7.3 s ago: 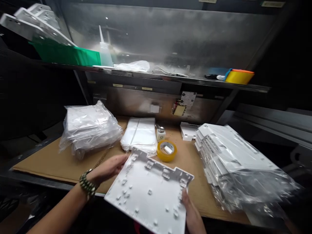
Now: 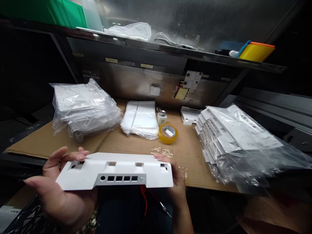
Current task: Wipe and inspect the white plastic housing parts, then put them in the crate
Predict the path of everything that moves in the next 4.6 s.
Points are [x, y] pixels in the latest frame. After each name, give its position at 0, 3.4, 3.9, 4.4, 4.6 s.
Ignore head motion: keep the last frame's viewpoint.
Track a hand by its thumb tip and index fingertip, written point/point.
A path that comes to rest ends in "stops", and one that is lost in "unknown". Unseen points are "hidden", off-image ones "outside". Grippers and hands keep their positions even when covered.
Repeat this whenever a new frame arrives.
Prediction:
white plastic housing panel: [117, 172] [114, 162] [118, 162] [121, 161] [121, 159]
small white wiping cloth: hidden [144, 161] [145, 160] [147, 162] [132, 170]
left hand: [25, 178]/[66, 150] [86, 173]/[88, 151] unknown
right hand: [159, 170]/[159, 161] [141, 162]/[141, 156] [143, 159]/[142, 156] [145, 161]/[146, 158] [130, 171]/[128, 165]

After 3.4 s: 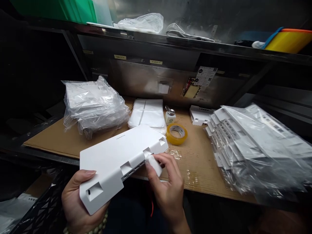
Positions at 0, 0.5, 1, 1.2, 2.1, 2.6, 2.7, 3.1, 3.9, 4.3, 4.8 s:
white plastic housing panel: [122, 162] [126, 162] [130, 161] [129, 159] [128, 161] [128, 155] [127, 153] [130, 156] [139, 163] [144, 160] [142, 152]
small white wiping cloth: [155, 164] [156, 162] [158, 166] [142, 173] [148, 169] [112, 195] [106, 197] [192, 159] [188, 150] [193, 153] [213, 157]
right hand: [151, 165]/[152, 158] [153, 161]/[152, 158] [155, 164]/[156, 160] [139, 174]/[138, 167] [144, 168]/[143, 164] [115, 196]/[111, 189] [115, 198]/[109, 192] [194, 158]/[195, 154] [189, 149]/[187, 147] [194, 155]/[194, 151] [214, 158]/[214, 154]

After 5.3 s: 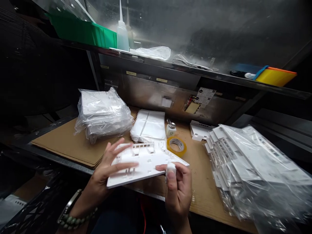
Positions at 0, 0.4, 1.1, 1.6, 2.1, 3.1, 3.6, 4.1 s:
white plastic housing panel: [144, 162] [139, 162] [135, 161] [134, 157] [127, 154] [116, 171] [125, 182] [131, 182]
small white wiping cloth: [171, 170] [157, 180] [117, 200] [117, 196] [157, 176] [170, 169] [170, 154] [135, 155]
left hand: [129, 170]/[134, 160] [124, 154]/[132, 150] [122, 151]/[124, 142] [117, 152]/[117, 140] [100, 152]/[111, 141] [88, 162]/[100, 152] [98, 168]/[105, 153] [136, 167]/[124, 144]
right hand: [171, 171]/[170, 165] [158, 183]/[158, 174] [123, 203]/[119, 194] [122, 198]/[119, 191] [154, 177]/[155, 172] [167, 171]/[164, 167] [170, 152]/[168, 149] [140, 158]/[135, 149]

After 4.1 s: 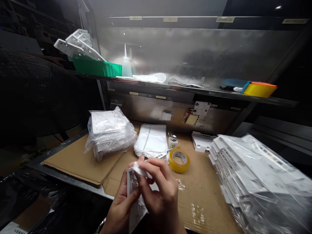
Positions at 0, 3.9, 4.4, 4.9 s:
white plastic housing panel: [136, 198] outside hidden hidden
left hand: [141, 182]/[129, 160] outside [146, 167]/[145, 170] [154, 148]/[152, 146]

